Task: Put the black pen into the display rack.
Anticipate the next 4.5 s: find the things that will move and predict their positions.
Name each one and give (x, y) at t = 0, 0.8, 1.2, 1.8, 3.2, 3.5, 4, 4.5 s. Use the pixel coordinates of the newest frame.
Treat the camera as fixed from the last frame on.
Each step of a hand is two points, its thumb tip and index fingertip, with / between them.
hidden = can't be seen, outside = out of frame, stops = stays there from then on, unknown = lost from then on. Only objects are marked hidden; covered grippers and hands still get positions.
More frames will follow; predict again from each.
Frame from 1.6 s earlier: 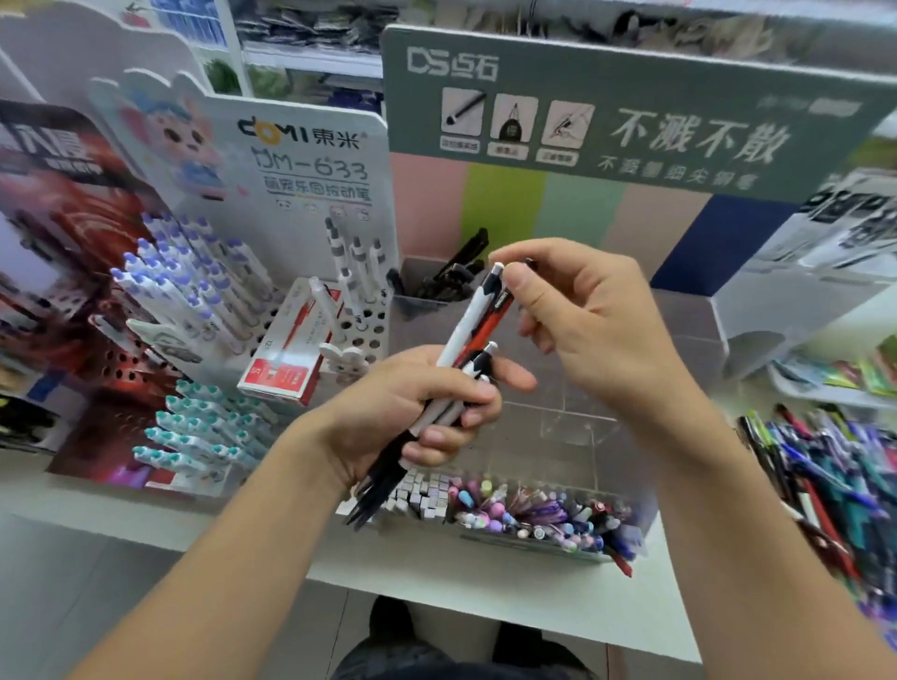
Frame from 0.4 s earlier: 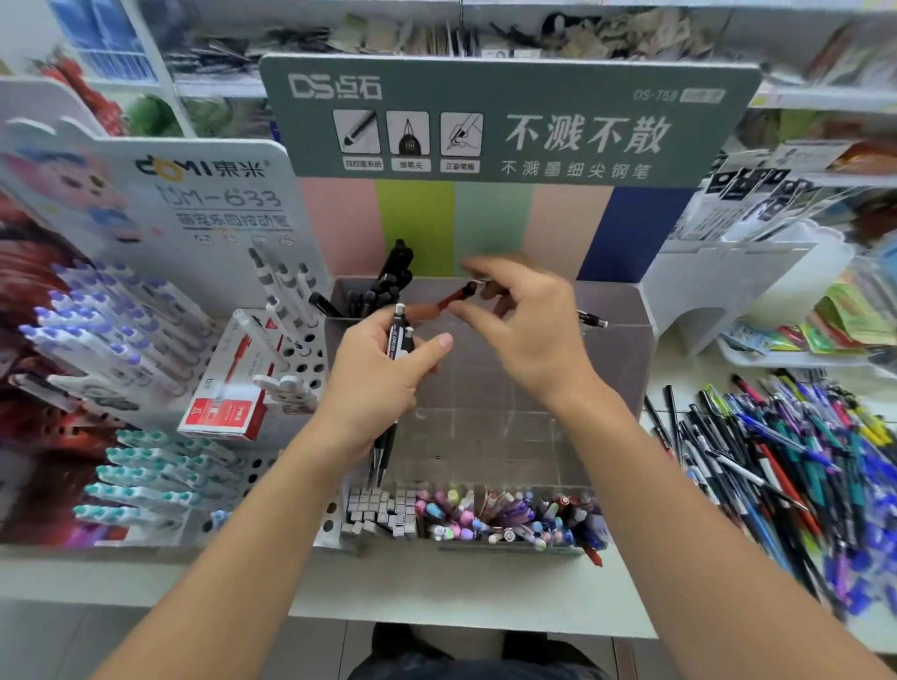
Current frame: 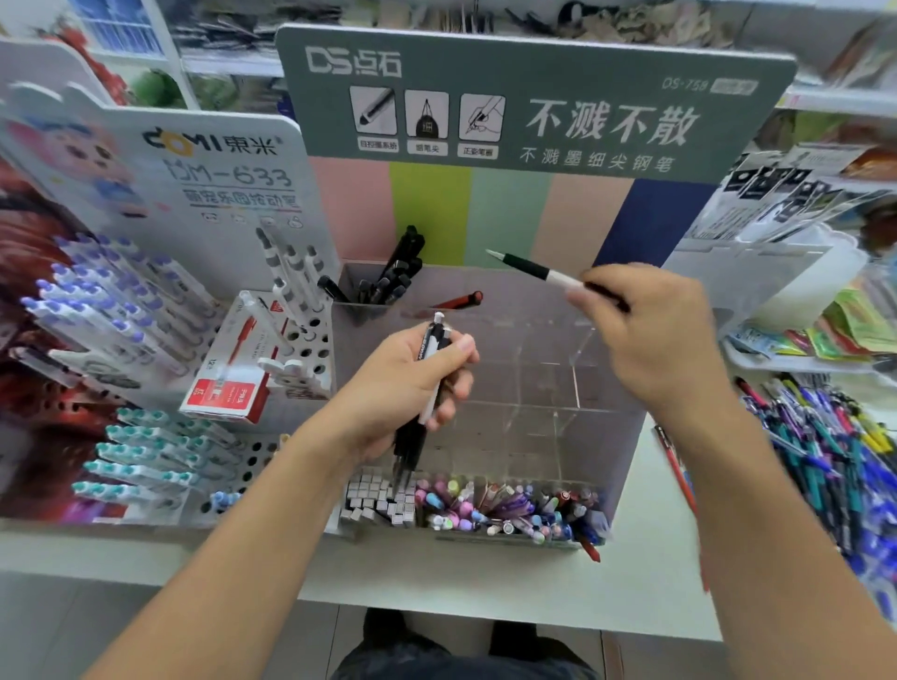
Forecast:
red pen with black top: (455, 303) (455, 303) (455, 303) (455, 303) (455, 303) (455, 303) (455, 303) (435, 306)
white pen with black grip: (555, 278) (532, 335) (558, 321) (590, 224) hidden (529, 296) stops
black pen: (416, 421) (414, 399) (413, 387) (413, 327) (362, 257) (362, 257) hidden hidden
bunch of black pens: (388, 275) (388, 275) (388, 275) (388, 275) (384, 277) (383, 275) (359, 266) (376, 275)
left hand: (472, 344)/(471, 362) (509, 413)/(457, 345) (474, 351)/(429, 346) (449, 312)/(426, 317) (371, 307)/(342, 237) (385, 306)/(357, 210) (353, 285)/(331, 219) (393, 310)/(373, 229)
right hand: (568, 289)/(575, 300) (458, 351)/(477, 354) (493, 309)/(496, 316) (617, 169)/(597, 183) (410, 237)/(417, 214) (414, 245)/(418, 241) (461, 259)/(459, 236) (453, 275)/(444, 270)

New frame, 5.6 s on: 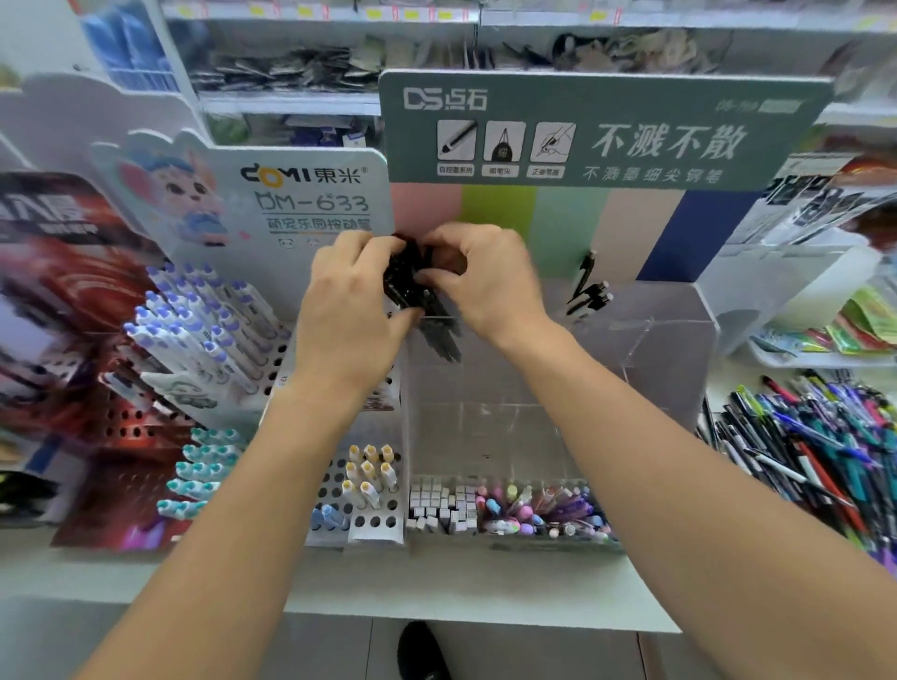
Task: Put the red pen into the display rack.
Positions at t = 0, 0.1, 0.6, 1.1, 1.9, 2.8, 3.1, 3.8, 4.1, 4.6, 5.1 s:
bunch of black pens: (412, 285) (417, 290) (520, 328) hidden hidden hidden hidden hidden hidden hidden hidden
bunch of assorted pens: hidden hidden hidden (753, 472) (750, 453) (717, 437) (719, 428) (773, 342) (788, 338) (784, 358) (810, 414)
bunch of red pens: hidden hidden hidden hidden hidden hidden hidden (788, 358) (801, 350) (809, 371) hidden
grey pen with black cap: hidden hidden hidden hidden hidden hidden hidden (739, 313) (758, 313) (759, 325) hidden
left hand: (412, 309)/(395, 244) (397, 307)/(381, 244) (733, 466)/(723, 461) (798, 521)/(716, 487) (795, 479)/(723, 469) (730, 467)/(724, 464) (729, 461)/(725, 452) (800, 351)/(792, 335) (819, 346)/(802, 336) (825, 374)/(810, 364) (819, 452)/(811, 429)
right hand: (425, 273)/(425, 250) (438, 285)/(414, 234) (812, 418)/(801, 416) (869, 522)/outside (848, 484)/(848, 450) (800, 441)/(801, 428) (775, 441)/(777, 444) (822, 392)/(766, 426) (835, 412)/(791, 432) (813, 425)/(798, 437) (832, 338)/(806, 357)

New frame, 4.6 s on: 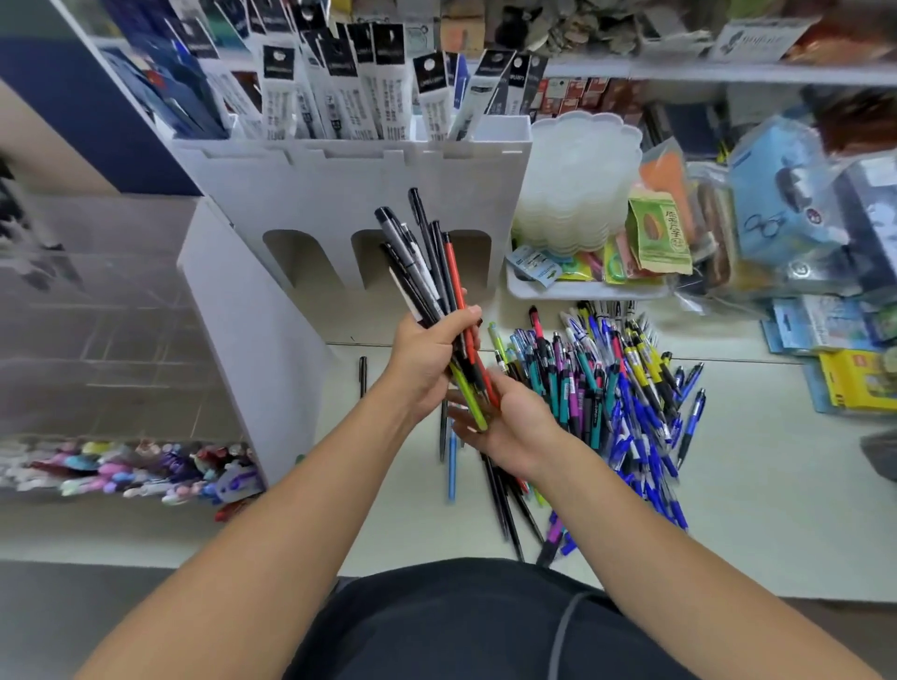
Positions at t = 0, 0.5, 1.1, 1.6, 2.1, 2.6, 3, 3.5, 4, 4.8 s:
bunch of assorted pens: (437, 294) (457, 363) (459, 363) (387, 308) (423, 303) (434, 350) (417, 344) (398, 371) (359, 325) outside
bunch of red pens: (464, 311) hidden hidden (408, 313) (444, 308) (451, 377) (452, 366) (507, 377) (457, 349) outside
white pen with black grip: hidden hidden hidden hidden hidden hidden hidden hidden (344, 282) outside
grey pen with black cap: (404, 252) hidden hidden hidden hidden (430, 322) (410, 315) (389, 307) (363, 298) outside
left hand: (479, 315)/(469, 303) (474, 404)/(473, 378) (483, 397)/(480, 376) (415, 294)/(403, 287) (463, 306)/(455, 297) (472, 369)/(475, 365) (454, 360)/(462, 362) (438, 402)/(438, 388) (418, 360)/(410, 349) outside
right hand: (487, 373)/(459, 387) (506, 270)/(480, 293) (470, 291)/(452, 292) (465, 351)/(452, 377) (521, 296)/(464, 320) (466, 318)/(468, 330) (476, 314)/(472, 325) (442, 303)/(447, 321) (454, 248)/(442, 282) outside

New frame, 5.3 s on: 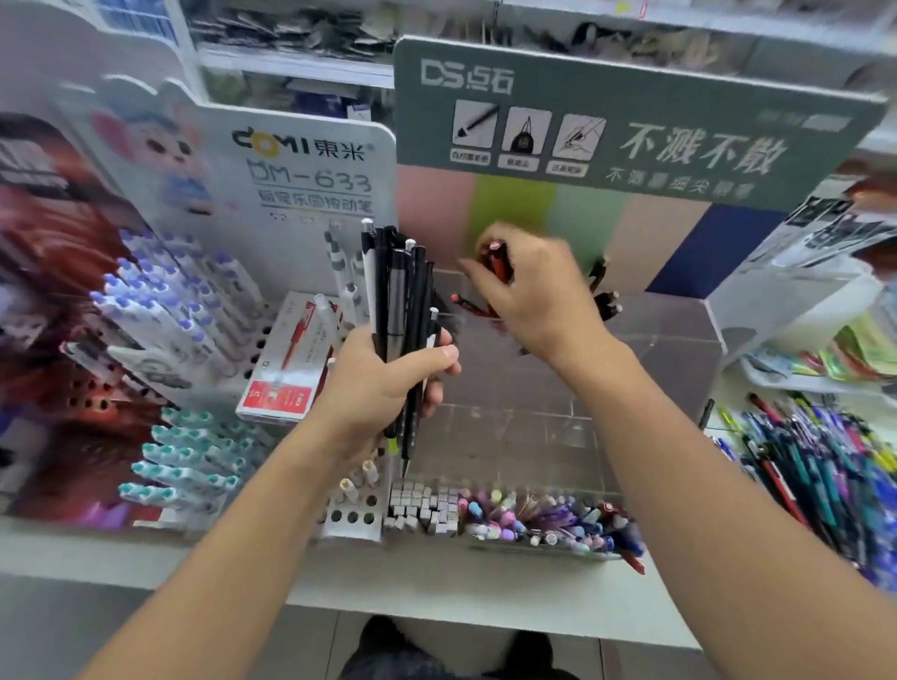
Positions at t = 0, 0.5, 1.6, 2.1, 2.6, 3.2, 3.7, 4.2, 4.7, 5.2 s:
bunch of assorted pens: (404, 322) (456, 376) (591, 435) (545, 405) (481, 381) (520, 396) (514, 406) (511, 440) (550, 444) (542, 454)
bunch of red pens: (499, 266) (492, 304) stops
white pens with dark grips: hidden hidden (612, 454) (588, 407) (607, 264) (555, 321) stops
white pen with black grip: (370, 280) (430, 312) hidden hidden (470, 344) (533, 372) (642, 272) (581, 310) (591, 313) (591, 313)
blue and lime green pens: hidden hidden hidden hidden hidden hidden hidden (516, 402) (556, 434) (530, 471)
grey pen with black cap: (395, 308) (446, 343) (588, 390) (535, 371) (484, 366) (529, 393) (524, 406) (536, 413) (551, 422) (539, 418)
left hand: (450, 349)/(450, 344) (519, 412)/(501, 403) (628, 472)/(648, 494) (588, 419)/(593, 413) (522, 396)/(503, 405) (529, 425)/(525, 416) (523, 431)/(517, 423) (535, 456)/(549, 445) (589, 461)/(577, 468) (581, 467)/(595, 468)
right hand: (462, 261)/(483, 267) (526, 317)/(523, 318) (642, 395)/(612, 379) (623, 367)/(614, 365) (644, 229)/(638, 220) (579, 332)/(566, 316) (706, 256)/(704, 250) (610, 258)/(599, 261) (585, 402)/(579, 391) (553, 410)/(555, 405)

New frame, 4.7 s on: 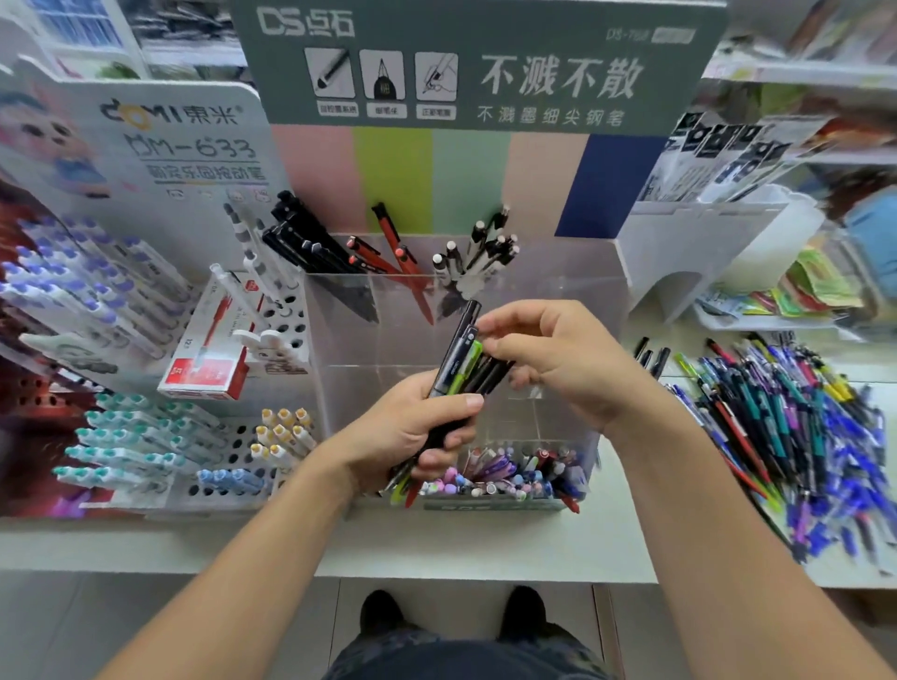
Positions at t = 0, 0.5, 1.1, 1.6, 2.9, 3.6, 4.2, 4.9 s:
bunch of assorted pens: (448, 388) (442, 399) (447, 378) (460, 361) (450, 347) (460, 353) (454, 340) (371, 318)
blue and lime green pens: (455, 379) (435, 417) (465, 361) (483, 340) (597, 202) (552, 264) (565, 242) (565, 242)
red pen: hidden hidden hidden hidden (467, 338) (471, 339) (460, 340) (400, 245)
grey pen with black cap: (448, 367) (437, 364) (431, 367) (440, 356) (432, 350) (443, 352) (439, 344) (357, 332)
left hand: (485, 400)/(478, 409) (479, 407)/(494, 407) (479, 389)/(479, 385) (484, 377)/(492, 341) (483, 371)/(448, 372) (480, 370)/(484, 362) (480, 365)/(481, 349) (386, 336)/(377, 368)
right hand: (486, 346)/(474, 335) (460, 359)/(459, 353) (477, 323)/(464, 320) (502, 297)/(486, 285) (668, 140)/(652, 135) (585, 214)/(570, 203) (478, 303)/(470, 307) (419, 192)/(404, 196)

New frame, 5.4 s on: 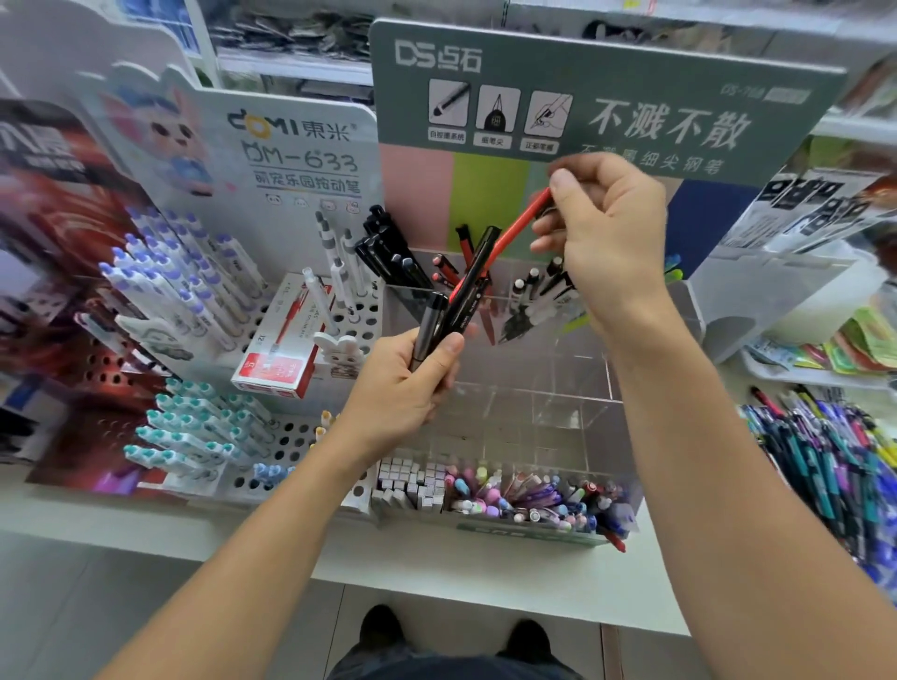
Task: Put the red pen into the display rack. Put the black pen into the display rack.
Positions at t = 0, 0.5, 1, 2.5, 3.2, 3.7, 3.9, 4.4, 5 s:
bunch of assorted pens: (443, 322) (430, 346) (503, 361) (423, 259) hidden hidden hidden hidden hidden
red pen: (505, 241) (494, 269) (485, 261) (485, 261) (485, 261) (485, 261) (485, 261) (485, 261) hidden
grey pen with black cap: (425, 334) (411, 348) (484, 350) (360, 335) (490, 349) (464, 337) (673, 301) stops
left hand: (457, 334)/(468, 346) (447, 352)/(473, 356) (514, 357)/(552, 375) (344, 298)/(389, 313) (483, 365)/(495, 342) (438, 357)/(435, 326) (510, 338)/(512, 326) (641, 375)/(648, 366) (715, 513)/(645, 479)
right hand: (555, 182)/(542, 179) (499, 217)/(495, 198) (558, 296)/(552, 318) (414, 221)/(410, 222) (516, 334)/(512, 338) (494, 323)/(492, 316) (752, 274)/(748, 284) (711, 287)/(723, 268) (784, 532)/(799, 527)

